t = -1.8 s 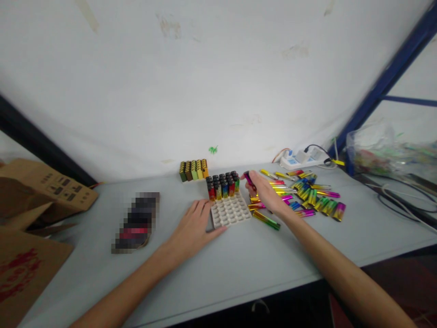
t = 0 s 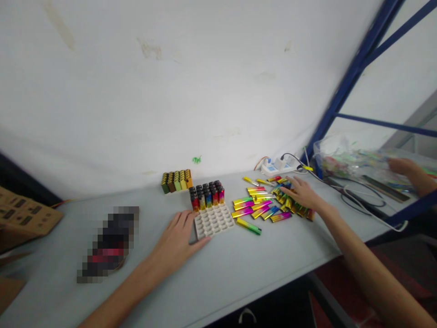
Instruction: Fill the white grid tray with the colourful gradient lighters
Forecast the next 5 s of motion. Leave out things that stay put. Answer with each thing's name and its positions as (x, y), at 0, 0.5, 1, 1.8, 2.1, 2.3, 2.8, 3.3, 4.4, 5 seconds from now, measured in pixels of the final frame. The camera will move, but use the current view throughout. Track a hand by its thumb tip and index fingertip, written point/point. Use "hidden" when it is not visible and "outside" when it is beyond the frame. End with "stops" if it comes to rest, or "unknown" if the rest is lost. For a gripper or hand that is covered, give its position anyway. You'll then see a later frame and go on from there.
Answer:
blue-gold gradient lighter: hidden (273, 195) (266, 167) (230, 193) (231, 195) (233, 197) (232, 196) (214, 208) (197, 206) (197, 206)
left hand: (208, 235)/(200, 216) (208, 235)/(200, 215) (208, 236)/(201, 216) (209, 238)/(202, 217) (209, 238)/(202, 217) (209, 237)/(202, 216) (209, 237)/(201, 217) (209, 238)/(201, 225) stops
right hand: (282, 188)/(284, 179) (271, 193)/(271, 189) (267, 150)/(263, 165) (222, 191)/(228, 201) (222, 190)/(229, 202) (223, 192)/(232, 203) (222, 194)/(229, 205) (207, 208)/(209, 206) (199, 212)/(208, 213) (261, 194)/(260, 191)

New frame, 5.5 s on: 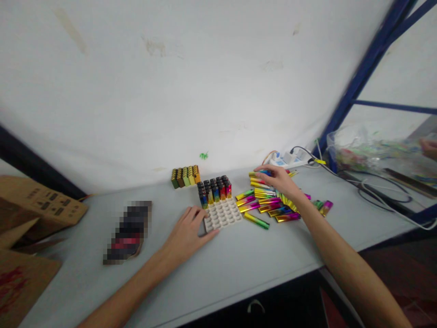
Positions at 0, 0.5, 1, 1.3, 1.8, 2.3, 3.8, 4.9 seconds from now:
blue-gold gradient lighter: (258, 174) (241, 185) (242, 193) (242, 193) (232, 192) (214, 199) stops
right hand: (256, 175)/(254, 173) (237, 183)/(238, 192) (234, 193)/(242, 201) (234, 193)/(241, 202) (227, 192)/(230, 196) (211, 203)/(216, 203) (211, 203)/(217, 201) (262, 174)/(258, 173)

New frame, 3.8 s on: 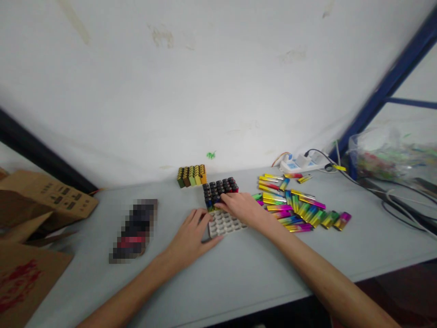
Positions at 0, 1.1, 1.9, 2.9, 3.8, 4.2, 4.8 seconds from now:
silver-gold gradient lighter: hidden (269, 175) (267, 172) (249, 196) (239, 199) (234, 201) (224, 201)
right hand: (216, 206)/(223, 204) (272, 177)/(267, 175) (262, 171)/(262, 169) (241, 187)/(253, 202) (234, 196)/(235, 201) (229, 198)/(231, 199) (223, 202)/(228, 203)

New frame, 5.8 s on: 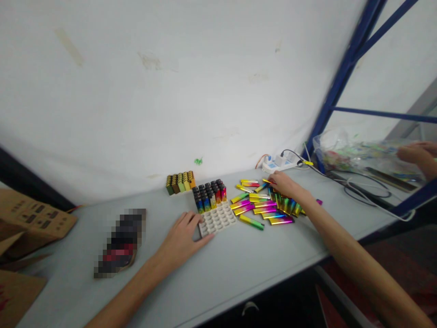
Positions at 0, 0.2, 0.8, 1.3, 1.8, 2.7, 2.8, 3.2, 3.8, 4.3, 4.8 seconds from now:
silver-gold gradient lighter: (270, 180) (266, 180) (258, 183) (239, 186) (236, 192) (234, 196) (230, 195) (229, 196) (222, 199) stops
right hand: (271, 183)/(269, 183) (267, 182)/(265, 181) (257, 187)/(253, 182) (238, 181)/(236, 182) (232, 183)/(240, 200) (229, 186)/(234, 203) (228, 184)/(226, 201) (222, 196)/(222, 198) (220, 198)/(221, 200) (225, 197)/(230, 200) (240, 198)/(238, 198)

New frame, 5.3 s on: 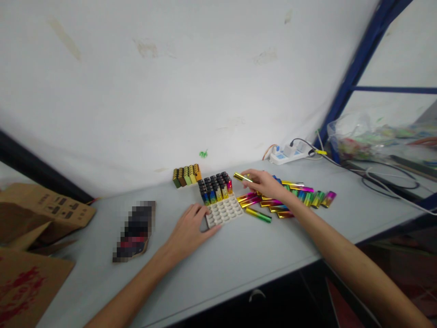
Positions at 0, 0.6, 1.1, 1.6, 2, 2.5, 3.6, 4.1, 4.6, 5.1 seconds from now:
green-gold gradient lighter: (242, 178) (239, 186) (242, 185) (248, 182) (250, 183) (242, 181) (231, 188) stops
silver-gold gradient lighter: hidden hidden hidden hidden hidden hidden (255, 174) (255, 172) (254, 166) (237, 182)
left hand: (218, 225)/(210, 218) (218, 225)/(210, 218) (219, 225)/(211, 218) (219, 226)/(211, 218) (219, 225)/(210, 218) (219, 225)/(210, 218) (219, 224)/(210, 217) (219, 224)/(211, 217) (219, 226)/(212, 215) (215, 229)/(212, 233)
right hand: (243, 183)/(240, 178) (237, 189)/(236, 186) (237, 182)/(243, 190) (239, 176)/(251, 188) (241, 183)/(249, 191) (236, 181)/(238, 188) (251, 177)/(250, 177) (255, 175)/(254, 173) (253, 165)/(254, 165) (232, 175)/(228, 177)

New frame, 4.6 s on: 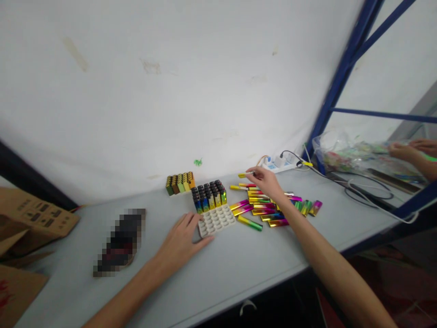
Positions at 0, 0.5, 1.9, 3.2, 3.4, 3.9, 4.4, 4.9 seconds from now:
silver-gold gradient lighter: (247, 175) (230, 190) (219, 197) (207, 214) (201, 211) stops
left hand: (211, 236)/(204, 224) (207, 238)/(203, 242) (208, 238)/(202, 243) (207, 238)/(205, 243) (208, 237)/(206, 244) (208, 237)/(206, 243) (199, 226)/(187, 237) (119, 256)/(73, 294)
right hand: (246, 175)/(247, 175) (225, 183)/(222, 185) (216, 186)/(222, 202) (198, 212)/(205, 211) (198, 210)/(205, 212) (197, 213)/(203, 213) (240, 176)/(245, 185) (258, 177)/(261, 186)

